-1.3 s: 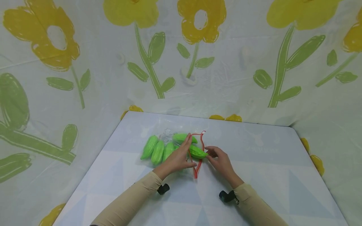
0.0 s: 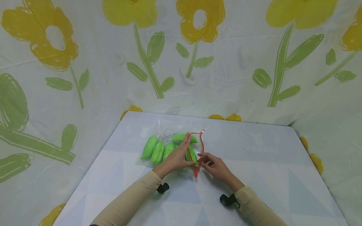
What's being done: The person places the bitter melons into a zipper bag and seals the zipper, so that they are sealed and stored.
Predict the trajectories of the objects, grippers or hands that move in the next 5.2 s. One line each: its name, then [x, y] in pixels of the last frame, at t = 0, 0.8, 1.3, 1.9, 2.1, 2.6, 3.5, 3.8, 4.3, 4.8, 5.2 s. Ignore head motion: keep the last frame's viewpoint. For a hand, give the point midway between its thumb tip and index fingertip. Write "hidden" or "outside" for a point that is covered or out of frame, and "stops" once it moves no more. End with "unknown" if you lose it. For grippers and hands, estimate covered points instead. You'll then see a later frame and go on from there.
right hand: [199, 161] [200, 161] [205, 159] [207, 158] [206, 160] [203, 165] [210, 154] [211, 143] [208, 132] [205, 133] [205, 134]

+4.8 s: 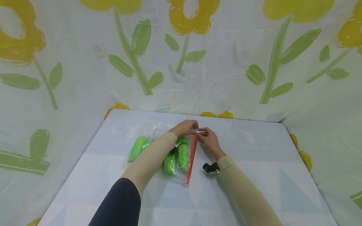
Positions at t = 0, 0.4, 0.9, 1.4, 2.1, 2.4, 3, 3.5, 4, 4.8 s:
left hand: [196, 131] [196, 132] [195, 132] [194, 131] [194, 129] [193, 128] [195, 128] [196, 128] [194, 127] [189, 124]
right hand: [197, 132] [197, 134] [196, 133] [195, 134] [194, 133] [194, 135] [195, 138] [194, 137] [192, 139] [191, 162]

